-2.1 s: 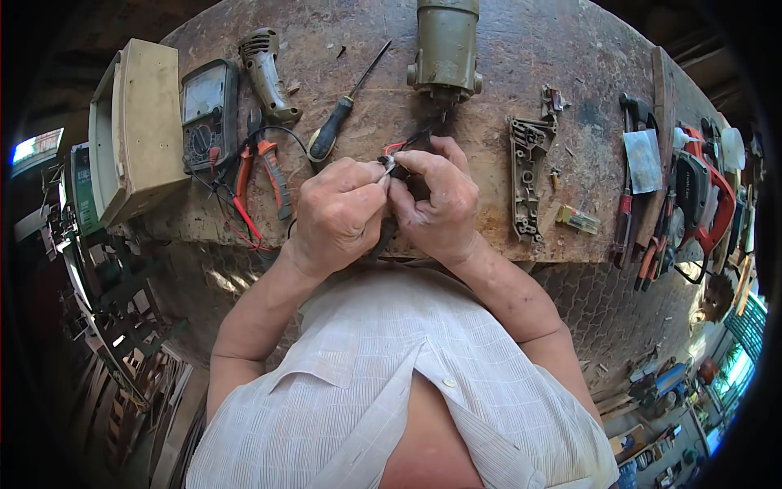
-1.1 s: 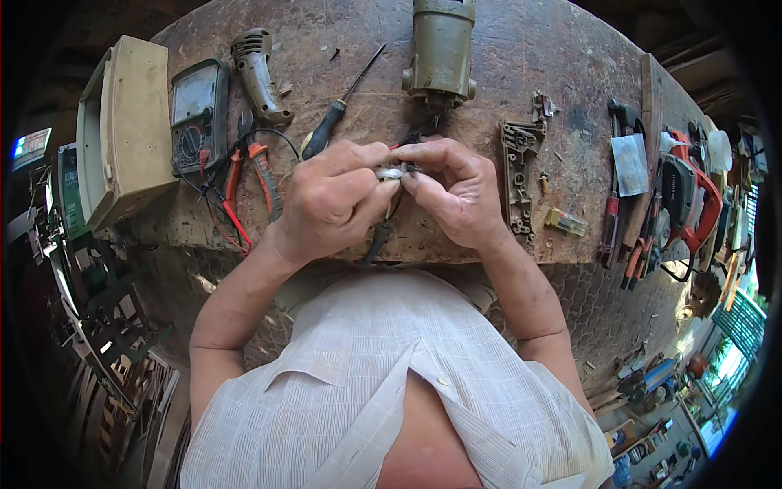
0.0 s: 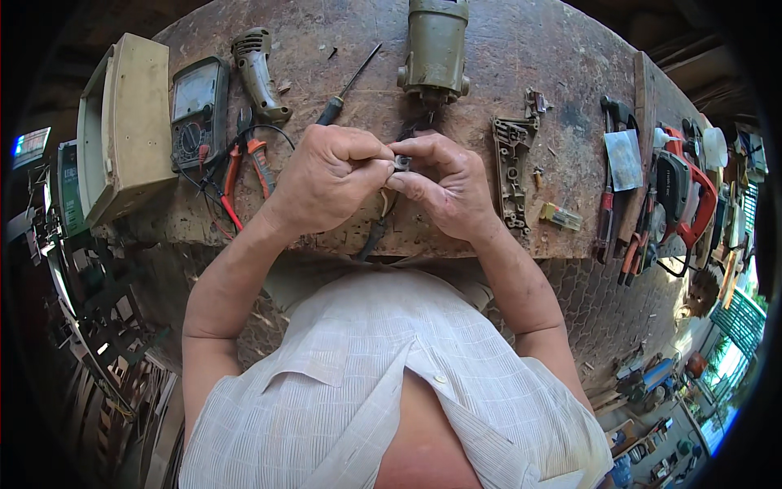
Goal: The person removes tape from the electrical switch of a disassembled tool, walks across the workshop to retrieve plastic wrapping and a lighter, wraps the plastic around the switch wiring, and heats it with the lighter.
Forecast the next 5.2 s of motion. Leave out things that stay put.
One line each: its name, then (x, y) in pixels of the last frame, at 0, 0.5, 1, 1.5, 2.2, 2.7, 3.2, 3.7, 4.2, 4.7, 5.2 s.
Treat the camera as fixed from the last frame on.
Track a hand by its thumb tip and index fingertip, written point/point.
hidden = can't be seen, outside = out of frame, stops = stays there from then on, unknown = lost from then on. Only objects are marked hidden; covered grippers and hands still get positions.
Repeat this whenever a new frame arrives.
black electrical switch with wires: (401, 164) (405, 158) (393, 160) (397, 166) (399, 163) (395, 169) (380, 158) (388, 154) (398, 162) (395, 162) (392, 166)
yellow lighter: (561, 216) (561, 216) (561, 216) (561, 216) (561, 216) (561, 216) (561, 216) hidden hidden hidden (310, 329)
clear plastic wrap strip: (397, 167) (394, 167) (391, 167) (388, 166) hidden hidden hidden hidden hidden (246, 298) (300, 263)
left hand: (386, 162)/(392, 162) (393, 167)/(386, 172) (386, 167)/(373, 181) (295, 77)/(283, 87) (393, 182)/(383, 184) (258, 55)/(256, 75) (295, 50)/(309, 25) (566, 242)/(565, 233) (380, 173)/(383, 161) (208, 273)/(243, 281) (303, 343)/(297, 341)
right hand: (393, 177)/(396, 155) (403, 165)/(396, 151) (397, 169)/(394, 156) (414, 167)/(404, 155) (402, 169)/(399, 157) (404, 174)/(401, 164) (392, 159)/(396, 111) (394, 154)/(399, 128) (406, 172)/(414, 105) (407, 165)/(414, 113) (402, 170)/(406, 117)

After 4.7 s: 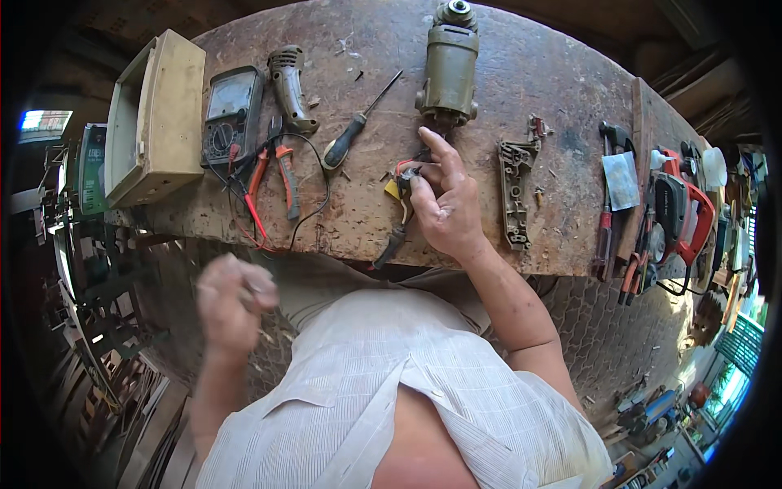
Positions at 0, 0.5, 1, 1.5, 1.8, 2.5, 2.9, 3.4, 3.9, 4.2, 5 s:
yellow lighter: hidden (314, 334) (353, 216) (367, 211) (376, 206) (366, 203) (378, 205) (383, 206) (377, 164) (368, 162) (300, 190)
clear plastic wrap strip: (258, 291) (314, 262) (375, 231) (382, 230) (388, 222) (383, 201) (391, 220) (397, 220) hidden hidden hidden
left hand: (224, 262)/(256, 275) (306, 348)/(299, 347) (361, 235)/(372, 221) (365, 176)/(378, 207) (372, 170)/(384, 197) (375, 191)/(384, 201) (370, 172)/(386, 201) (371, 177)/(384, 190) (407, 167)/(394, 175) (399, 172)/(392, 171) (330, 195)/(326, 192)
right hand: (418, 181)/(426, 134) (413, 186)/(418, 138) (416, 182)/(420, 136) (410, 182)/(417, 135) (411, 182)/(421, 133) (410, 180)/(417, 135) (412, 182)/(418, 134) (410, 183)/(418, 135) (414, 182)/(419, 135) (416, 178)/(426, 133) (403, 194)/(432, 142)

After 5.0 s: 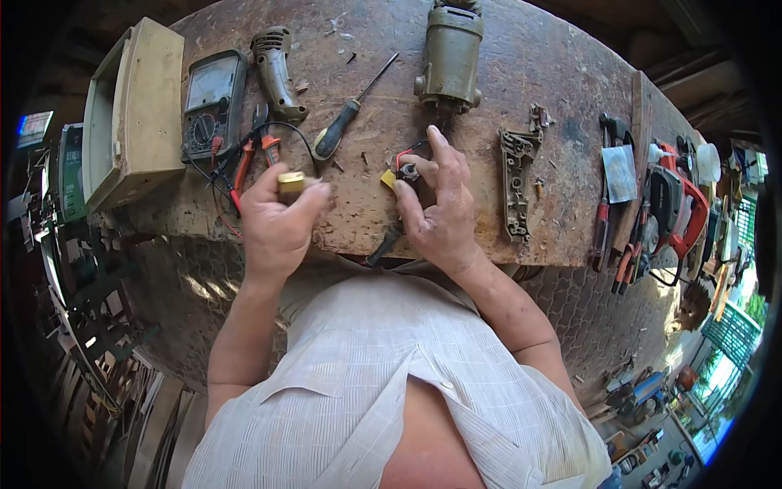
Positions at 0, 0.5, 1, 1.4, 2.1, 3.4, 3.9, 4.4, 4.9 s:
black electrical switch with wires: (407, 172) (418, 179) (418, 179) (418, 179) (418, 178) (395, 169) stops
yellow lighter: (291, 186) (317, 241) (360, 249) (350, 252) (394, 197) (355, 167) (359, 165) (357, 151) (363, 155)
left hand: (323, 188)/(318, 185) (358, 242)/(347, 243) (391, 248)/(391, 247) (363, 246)/(375, 245) (409, 190)/(411, 174) (377, 175)/(377, 172) (372, 169)/(367, 165) (375, 163)/(371, 160) (384, 177)/(387, 153)
right hand: (400, 185)/(432, 131) (416, 237)/(443, 197) (425, 280)/(429, 273) (434, 277)/(447, 255) (455, 231)/(472, 212) (395, 185)/(410, 181) (392, 184)/(408, 180) (395, 182)/(407, 157) (400, 185)/(410, 157)

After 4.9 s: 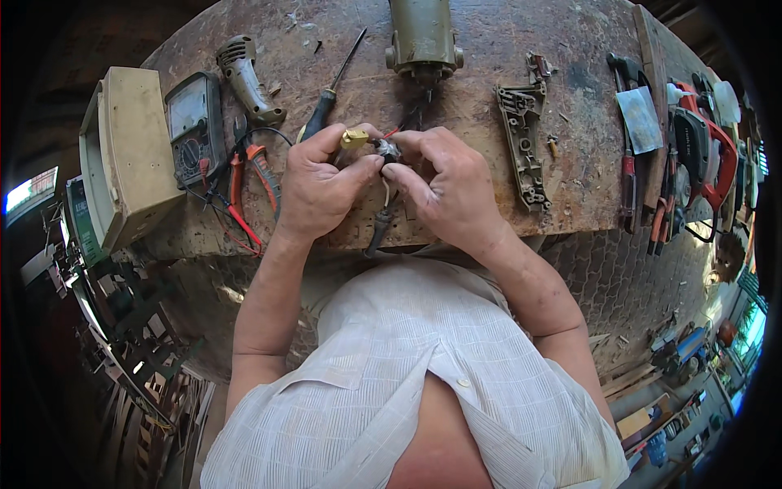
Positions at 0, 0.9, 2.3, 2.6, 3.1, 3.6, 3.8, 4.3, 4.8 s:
black electrical switch with wires: (387, 150) (383, 158) (390, 170) (390, 170) (395, 169) (390, 168) (387, 167) (384, 163) (391, 161)
yellow lighter: (352, 143) (365, 145) (317, 188) (343, 194) (354, 166) (347, 178) (332, 176) (309, 148) (335, 162)
left hand: (378, 162)/(378, 136) (378, 158)/(377, 146) (341, 188)/(344, 189) (366, 183)/(359, 170) (371, 168)/(375, 155) (372, 176)/(374, 159) (368, 171)/(367, 158) (352, 147)/(353, 143) (374, 164)/(375, 153)
right hand: (396, 168)/(401, 135) (394, 165)/(400, 161) (445, 209)/(447, 208) (514, 315)/(517, 302) (411, 187)/(418, 151) (396, 180)/(402, 159) (389, 182)/(396, 156) (385, 190)/(386, 150) (396, 168)/(387, 150)

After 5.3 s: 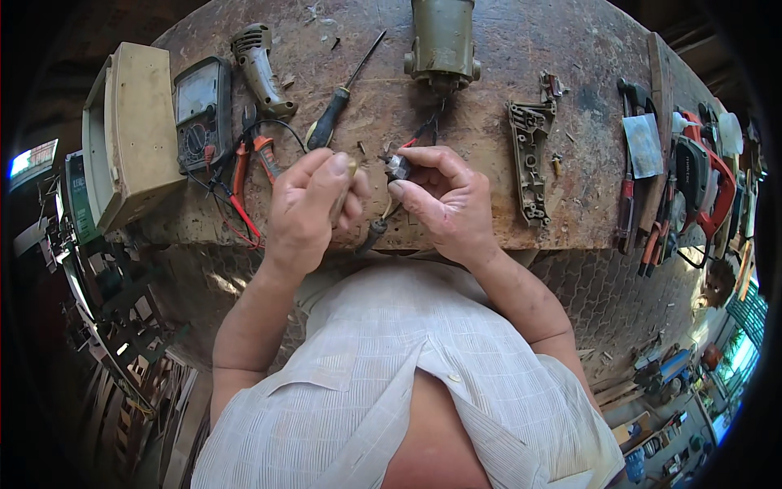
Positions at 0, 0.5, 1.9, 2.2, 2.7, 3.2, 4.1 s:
yellow lighter: (345, 183) (368, 209) (357, 165) (358, 213) (371, 212) (361, 210) (380, 164)
left hand: (334, 149)/(357, 181) (361, 165)/(378, 191) (390, 170)/(382, 163) (350, 169)/(372, 208) (354, 171)/(379, 191) (347, 165)/(374, 190) (403, 176)/(397, 165)
right hand: (397, 187)/(398, 159) (399, 186)/(401, 155) (398, 187)/(403, 160) (398, 185)/(413, 165) stops

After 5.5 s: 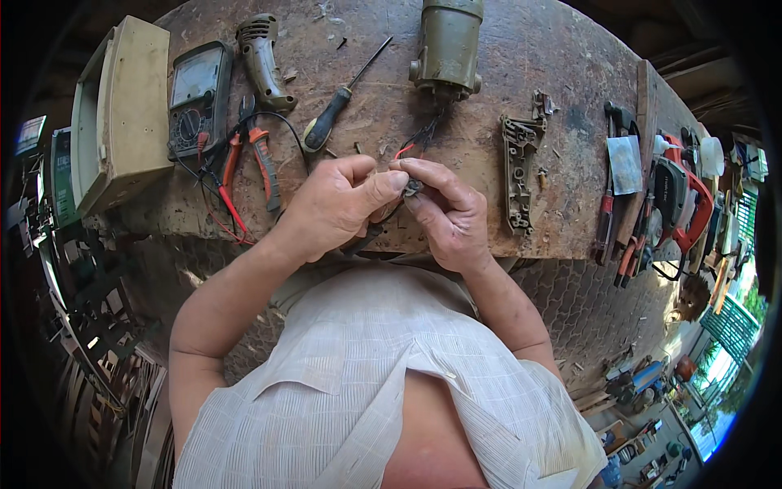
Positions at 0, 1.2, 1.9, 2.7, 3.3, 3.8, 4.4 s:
black electrical switch with wires: (412, 186) (407, 171) (433, 161) (435, 178) (435, 182) (429, 178) (428, 177)
left hand: (401, 171)/(388, 196) (378, 238)/(368, 225) (414, 162)/(418, 166) (417, 176)/(425, 174) (419, 179)/(422, 173) (408, 170)/(410, 169) (412, 182)/(415, 177)
right hand: (412, 197)/(404, 164) (401, 179)/(421, 152) (454, 174)/(445, 155) (455, 196)/(458, 180) (457, 162)/(457, 152) (455, 192)/(448, 169) (445, 183)/(441, 169)

